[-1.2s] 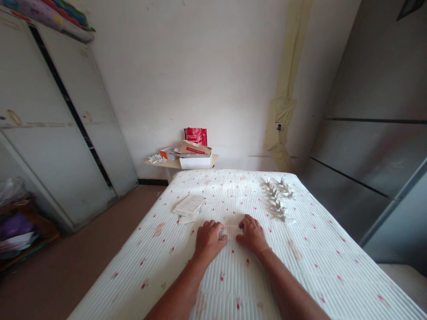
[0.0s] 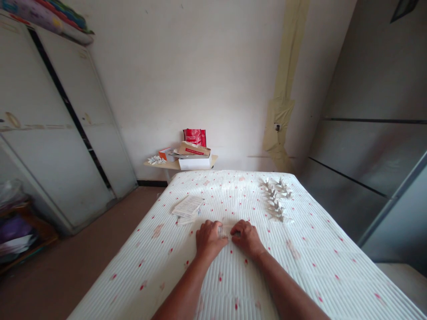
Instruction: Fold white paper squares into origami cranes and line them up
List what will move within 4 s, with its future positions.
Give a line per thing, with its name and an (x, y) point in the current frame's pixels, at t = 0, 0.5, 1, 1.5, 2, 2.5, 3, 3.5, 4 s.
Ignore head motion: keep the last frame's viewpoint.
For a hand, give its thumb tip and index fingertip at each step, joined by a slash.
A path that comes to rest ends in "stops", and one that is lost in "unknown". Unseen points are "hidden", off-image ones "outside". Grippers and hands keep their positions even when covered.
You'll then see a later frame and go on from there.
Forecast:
left hand: (224, 239)/(220, 227) (215, 238)/(214, 226) (208, 237)/(210, 224) (221, 239)/(219, 226) (217, 240)/(218, 226) (214, 239)/(216, 225) (214, 239)/(216, 219) (215, 239)/(219, 219) (215, 238)/(221, 217)
right hand: (236, 236)/(232, 236) (237, 236)/(231, 236) (237, 237)/(231, 236) (231, 237)/(232, 235) (242, 236)/(235, 234) (246, 235)/(238, 234) (243, 238)/(237, 220) (240, 240)/(234, 221) (241, 238)/(233, 221)

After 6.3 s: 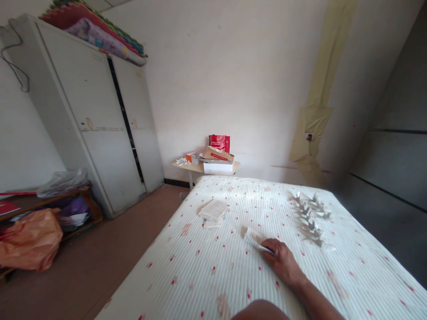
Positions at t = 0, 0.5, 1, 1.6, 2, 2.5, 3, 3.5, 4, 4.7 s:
white printed paper square: (257, 241) (257, 241) (252, 237) (256, 250) (252, 251) (251, 254) (253, 254) (253, 254) (254, 244) (254, 255)
right hand: (266, 251)/(262, 254) (266, 252)/(262, 254) (268, 252)/(263, 256) (264, 264)/(259, 260) (266, 265)/(261, 265) (269, 272)/(258, 258) (277, 264)/(265, 241) (271, 257)/(263, 254) (270, 254)/(265, 252) (266, 266)/(262, 259)

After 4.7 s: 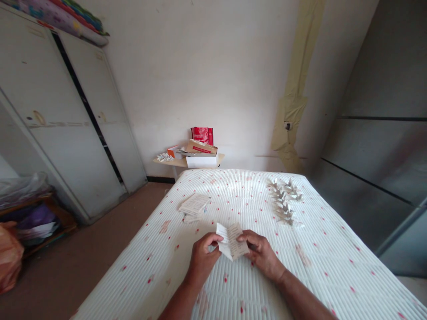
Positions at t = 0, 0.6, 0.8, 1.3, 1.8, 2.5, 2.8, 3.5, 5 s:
left hand: (216, 249)/(223, 241) (225, 248)/(227, 250) (227, 246)/(224, 249) (231, 244)/(230, 231) (233, 243)/(230, 251) (233, 246)/(230, 256) (235, 252)/(235, 252) (233, 251)/(232, 255) (231, 247)/(233, 248)
right hand: (241, 250)/(238, 244) (238, 249)/(239, 254) (238, 248)/(239, 252) (239, 243)/(242, 221) (237, 245)/(237, 250) (236, 246)/(237, 253) (237, 246)/(240, 253) (238, 245)/(238, 248) (235, 247)/(237, 242)

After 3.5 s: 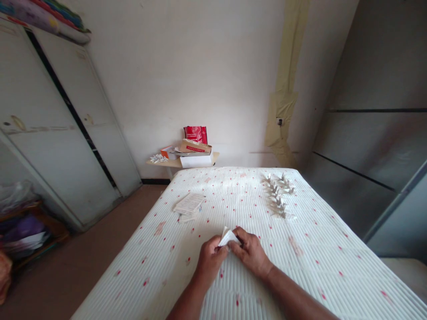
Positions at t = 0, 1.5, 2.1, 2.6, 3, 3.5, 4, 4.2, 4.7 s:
white printed paper square: (228, 237) (223, 243) (223, 248) (223, 247) (222, 238) (229, 244) stops
left hand: (227, 247)/(226, 252) (225, 244)/(227, 245) (223, 239)/(220, 251) (224, 238)/(222, 249) (225, 241)/(225, 242) (231, 251)/(232, 249) (227, 248)/(225, 231) (223, 248)/(225, 234) (223, 252)/(231, 252)
right hand: (232, 241)/(232, 244) (229, 243)/(231, 238) (229, 245)/(234, 253) (228, 244)/(234, 253) (230, 239)/(232, 247) (231, 238)/(235, 244) (236, 231)/(239, 240) (237, 233)/(239, 242) (237, 235)/(238, 237)

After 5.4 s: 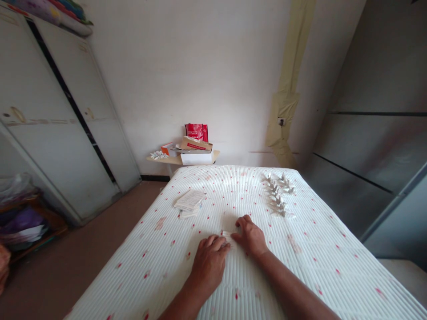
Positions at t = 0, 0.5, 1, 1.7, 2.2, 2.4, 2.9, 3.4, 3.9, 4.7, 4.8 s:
left hand: (223, 254)/(235, 246) (224, 254)/(234, 247) (223, 259)/(231, 252) (222, 261)/(229, 253) (222, 261)/(229, 256) (222, 260)/(228, 256) (221, 261)/(229, 256) (221, 262)/(230, 253) (222, 261)/(228, 256) (219, 254)/(227, 245) (219, 247)/(223, 235)
right hand: (237, 233)/(237, 227) (233, 232)/(228, 234) (237, 232)/(230, 233) (234, 230)/(231, 231) (225, 232)/(228, 228) (227, 225)/(230, 226) (234, 230)/(232, 226) (233, 238)/(230, 227) (234, 245)/(229, 225) (234, 243)/(229, 231) (234, 243)/(229, 231)

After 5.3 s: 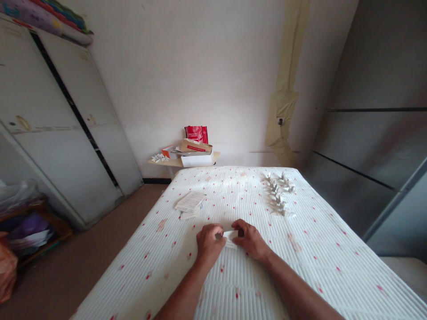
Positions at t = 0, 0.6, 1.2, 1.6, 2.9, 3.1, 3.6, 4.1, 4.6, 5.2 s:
left hand: (221, 237)/(223, 234) (221, 244)/(226, 250) (224, 260)/(236, 249) (224, 259)/(236, 249) (222, 257)/(233, 248) (220, 257)/(233, 248) (219, 255)/(230, 248) (223, 243)/(229, 241) (223, 245)/(228, 242) (222, 247)/(229, 243)
right hand: (238, 239)/(233, 232) (234, 242)/(235, 249) (236, 237)/(233, 238) (233, 236)/(233, 233) (240, 231)/(235, 230) (244, 230)/(237, 229) (239, 233)/(234, 230) stops

